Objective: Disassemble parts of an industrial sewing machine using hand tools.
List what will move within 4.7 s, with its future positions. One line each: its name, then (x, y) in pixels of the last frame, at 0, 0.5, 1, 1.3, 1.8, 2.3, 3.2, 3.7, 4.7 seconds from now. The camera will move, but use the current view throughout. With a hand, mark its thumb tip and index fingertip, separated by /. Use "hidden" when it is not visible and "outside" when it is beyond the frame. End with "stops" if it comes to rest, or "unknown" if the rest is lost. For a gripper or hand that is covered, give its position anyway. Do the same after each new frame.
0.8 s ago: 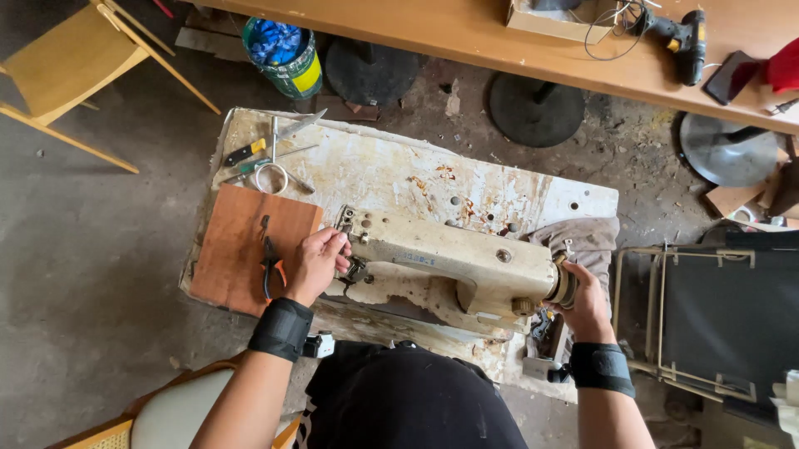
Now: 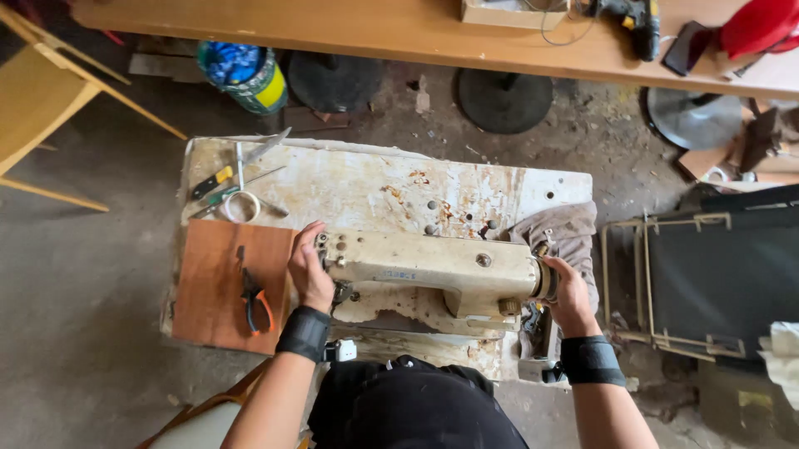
cream industrial sewing machine head: (432, 272) (425, 250) (434, 266) (436, 267) (424, 288) (422, 284) (434, 293) (441, 301) (438, 312)
left hand: (308, 242)/(324, 228) (306, 226)/(328, 215) (330, 205)/(347, 221) (341, 234)/(346, 232) (324, 255)/(337, 264) (319, 249)/(332, 255) (334, 261)/(345, 265) (339, 263)/(351, 267) (334, 271)/(345, 274)
right hand: (547, 272)/(551, 255) (559, 257)/(545, 256) (564, 260)/(548, 258) (569, 252)/(549, 253) (561, 283)/(548, 283) (565, 291)/(551, 291) (568, 295)/(554, 287) (572, 303)/(555, 295) (572, 309)/(566, 299)

